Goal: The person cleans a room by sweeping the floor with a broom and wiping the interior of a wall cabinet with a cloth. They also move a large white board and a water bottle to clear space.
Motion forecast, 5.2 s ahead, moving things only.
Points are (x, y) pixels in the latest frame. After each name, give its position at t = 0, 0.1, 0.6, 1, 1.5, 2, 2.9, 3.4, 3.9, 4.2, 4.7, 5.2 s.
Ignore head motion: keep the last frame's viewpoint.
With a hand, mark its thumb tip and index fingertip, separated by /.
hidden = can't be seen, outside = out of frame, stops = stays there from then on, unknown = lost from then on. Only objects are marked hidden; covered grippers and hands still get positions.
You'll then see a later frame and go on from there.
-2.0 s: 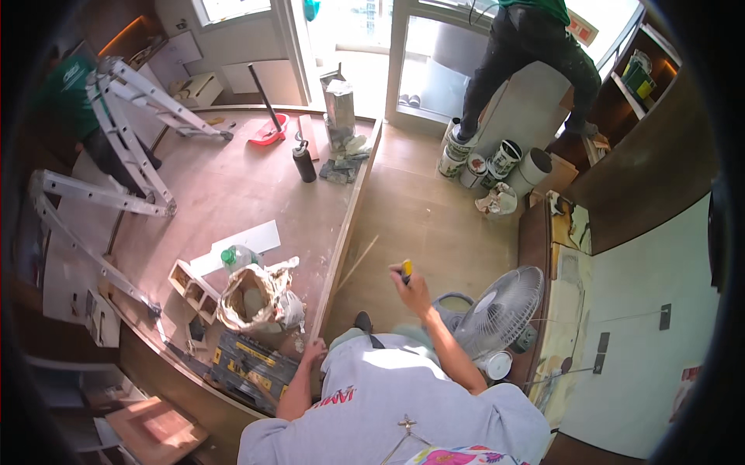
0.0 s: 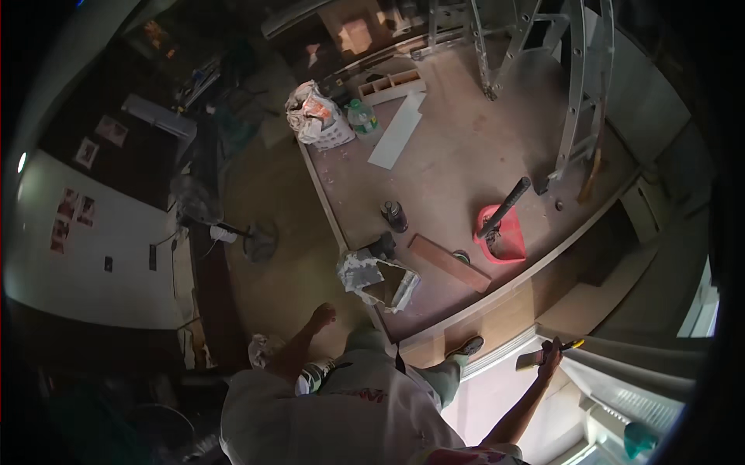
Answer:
yellow-handled paintbrush: (547, 353) (561, 333) (595, 313) (604, 314) (589, 316) (602, 331) (655, 355) hidden hidden hidden (107, 71) (151, 54)
large white board: (594, 298) (594, 298) (594, 298) (594, 298) (596, 286) (605, 300) (576, 335) (660, 335) (579, 293) (374, 172) (254, 128) (226, 87)
left hand: (331, 313)/(331, 314) (341, 350)/(342, 349) (381, 384)/(379, 383) (388, 397)/(385, 395) (390, 416)/(392, 416) (389, 392)/(389, 388) (432, 353)/(434, 350) (523, 335)/(531, 341) (364, 235)/(380, 222) (240, 208)/(251, 194) (220, 199)/(226, 190) (215, 148)/(220, 142)
right hand: (552, 339)/(546, 338) (564, 318)/(561, 325) (597, 302)/(596, 309) (613, 303)/(601, 302) (585, 301)/(585, 305) (599, 321)/(599, 331) (660, 335)/(656, 335) unknown

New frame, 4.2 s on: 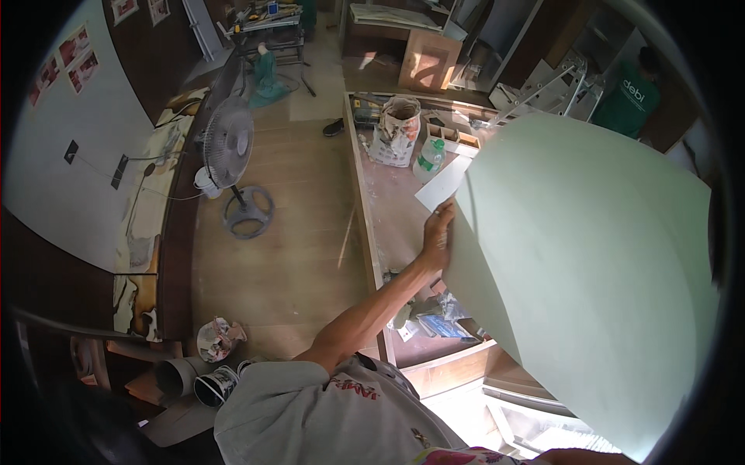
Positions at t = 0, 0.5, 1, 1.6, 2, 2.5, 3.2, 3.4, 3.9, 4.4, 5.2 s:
yellow-handled paintbrush: hidden (678, 227) (505, 8) outside outside outside (409, 23) (401, 37) (395, 33) (386, 32) (379, 24)
large white board: (588, 262) (499, 153) (432, 69) (397, 29) (386, 18) (389, 10) (388, 22) (387, 28) (392, 26) (391, 24) (392, 20)
left hand: (458, 210)/(465, 202) (356, 161)/(363, 155) (335, 95)/(340, 93) (328, 53)/(332, 53) (327, 35)/(330, 36) (337, 13)/(339, 14) (353, 14)/(354, 14) (355, 18)/(357, 19) (363, 14)/(364, 15) (370, 13)/(367, 11) outside

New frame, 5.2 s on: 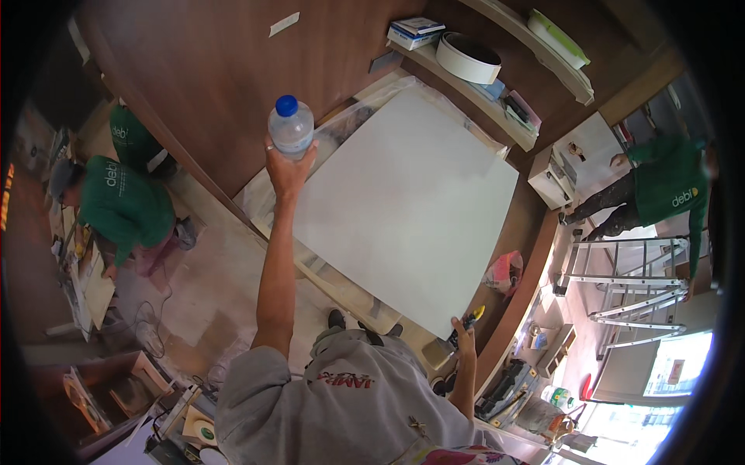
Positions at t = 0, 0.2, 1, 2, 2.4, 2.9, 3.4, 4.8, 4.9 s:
yellow-handled paintbrush: (459, 334) (441, 312) (421, 300) (426, 308) (451, 337) (467, 342) (485, 342) (536, 249) (539, 243)
large white board: (405, 207) (394, 192) (386, 182) (385, 180) (396, 177) stops
clear water bottle with blue cap: (291, 130) (274, 141) (298, 156) (289, 153) stops
left hand: (317, 145)/(278, 129) (301, 155)/(263, 140) (319, 174)/(290, 153) (307, 168)/(277, 152) (307, 169)/(276, 152) (363, 247)/(352, 227) (409, 291)/(405, 270) (512, 163)/(502, 150) (501, 144)/(489, 132)
right hand: (455, 320)/(456, 317) (433, 304)/(437, 299) (412, 291)/(414, 293) (416, 300)/(415, 299) (446, 325)/(444, 323) (464, 332)/(463, 331) (484, 333)/(481, 332) (536, 247)/(533, 249) (537, 242)/(534, 244)

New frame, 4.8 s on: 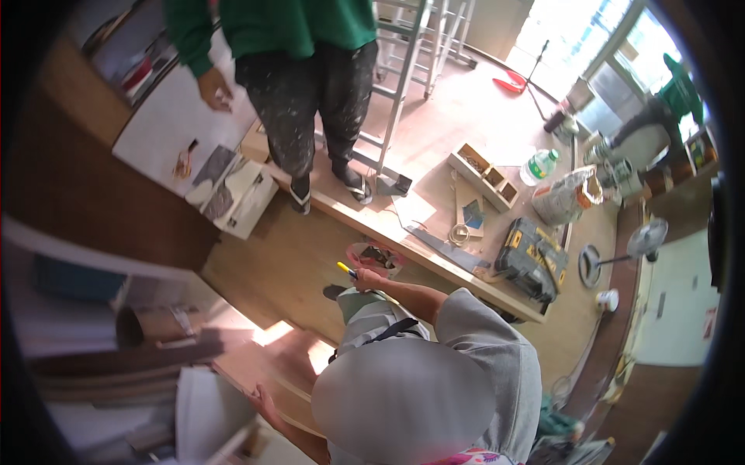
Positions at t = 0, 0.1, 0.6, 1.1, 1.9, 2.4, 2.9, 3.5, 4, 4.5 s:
yellow-handled paintbrush: (355, 276) (345, 268) (359, 268) (395, 288) (366, 300) (349, 311) (405, 322) (471, 335) (522, 359) (537, 397)
left hand: (258, 382)/(244, 384) (234, 381)/(223, 387) (236, 358)/(226, 359) (258, 335)/(246, 328) (366, 374)/(341, 375) (373, 399)/(352, 403) (394, 433)/(375, 431) (427, 422)/(407, 419) (464, 413)/(451, 403) (455, 420)/(444, 410)
right hand: (354, 281)/(356, 280) (345, 276)/(347, 274) (363, 278)/(366, 279) (388, 303)/(389, 298) (361, 314)/(352, 311) (346, 326)/(335, 322) (407, 335)/(397, 328) (465, 345)/(460, 340) (515, 360)/(513, 355) (531, 396)/(530, 396)

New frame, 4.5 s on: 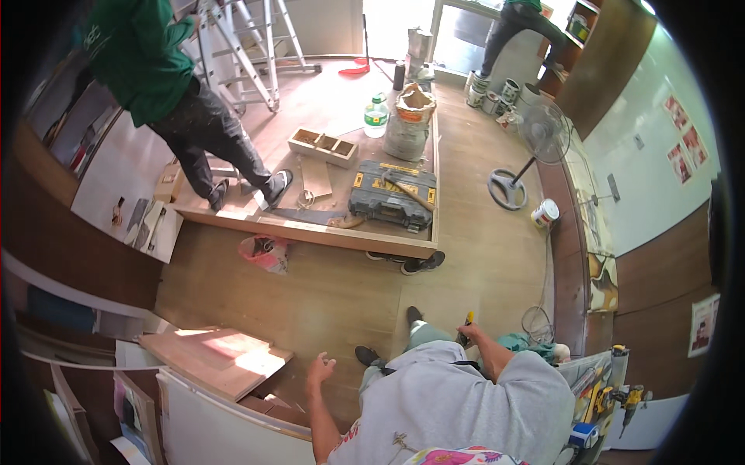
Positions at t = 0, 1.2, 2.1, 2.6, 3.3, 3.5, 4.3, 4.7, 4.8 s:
yellow-handled paintbrush: (467, 328) (513, 272) (499, 119) (481, 87) (493, 81) (478, 70) (432, 39) (400, 35) (388, 32)
left hand: (335, 362)/(324, 353) (432, 274)/(432, 278) (449, 156)/(448, 159) (461, 123)/(462, 127) (445, 50)/(442, 52) (450, 49)/(448, 51) (421, 36)/(418, 39) (385, 29)/(382, 31) (380, 29)/(376, 31)
right hand: (455, 328)/(458, 330) (507, 266)/(504, 267) (498, 118)/(493, 118) (479, 87)/(476, 87) (486, 82)/(485, 84) (474, 70)/(473, 72) (431, 40)/(429, 42) (399, 36)/(398, 38) (387, 32)/(385, 35)

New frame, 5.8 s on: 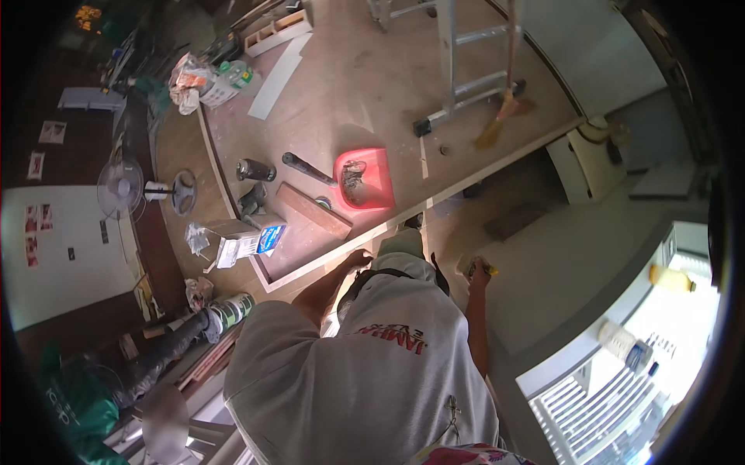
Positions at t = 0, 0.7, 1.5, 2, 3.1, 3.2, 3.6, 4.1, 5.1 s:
yellow-handled paintbrush: (481, 270) (503, 236) (471, 150) (377, 187) (349, 265) (350, 278) (348, 270) (340, 238) (304, 204)
straw broom with wooden handle: (509, 99) (509, 99) (509, 99) (509, 99) (512, 83) (508, 88) (506, 86) (528, 145) (469, 190)
left hand: (372, 259)/(372, 259) (386, 215)/(385, 215) (471, 164)/(468, 148) (387, 182)/(381, 180) (355, 265)/(357, 259) (359, 278)/(360, 273) (358, 270)/(359, 270) (344, 231)/(345, 237) (321, 197)/(311, 196)
right hand: (475, 258)/(477, 256) (498, 225)/(500, 226) (462, 146)/(458, 151) (525, 59)/(523, 59) (509, 40)/(510, 42) (508, 43)/(507, 45) (497, 51)/(498, 51) (542, 147)/(532, 152) (467, 227)/(471, 218)

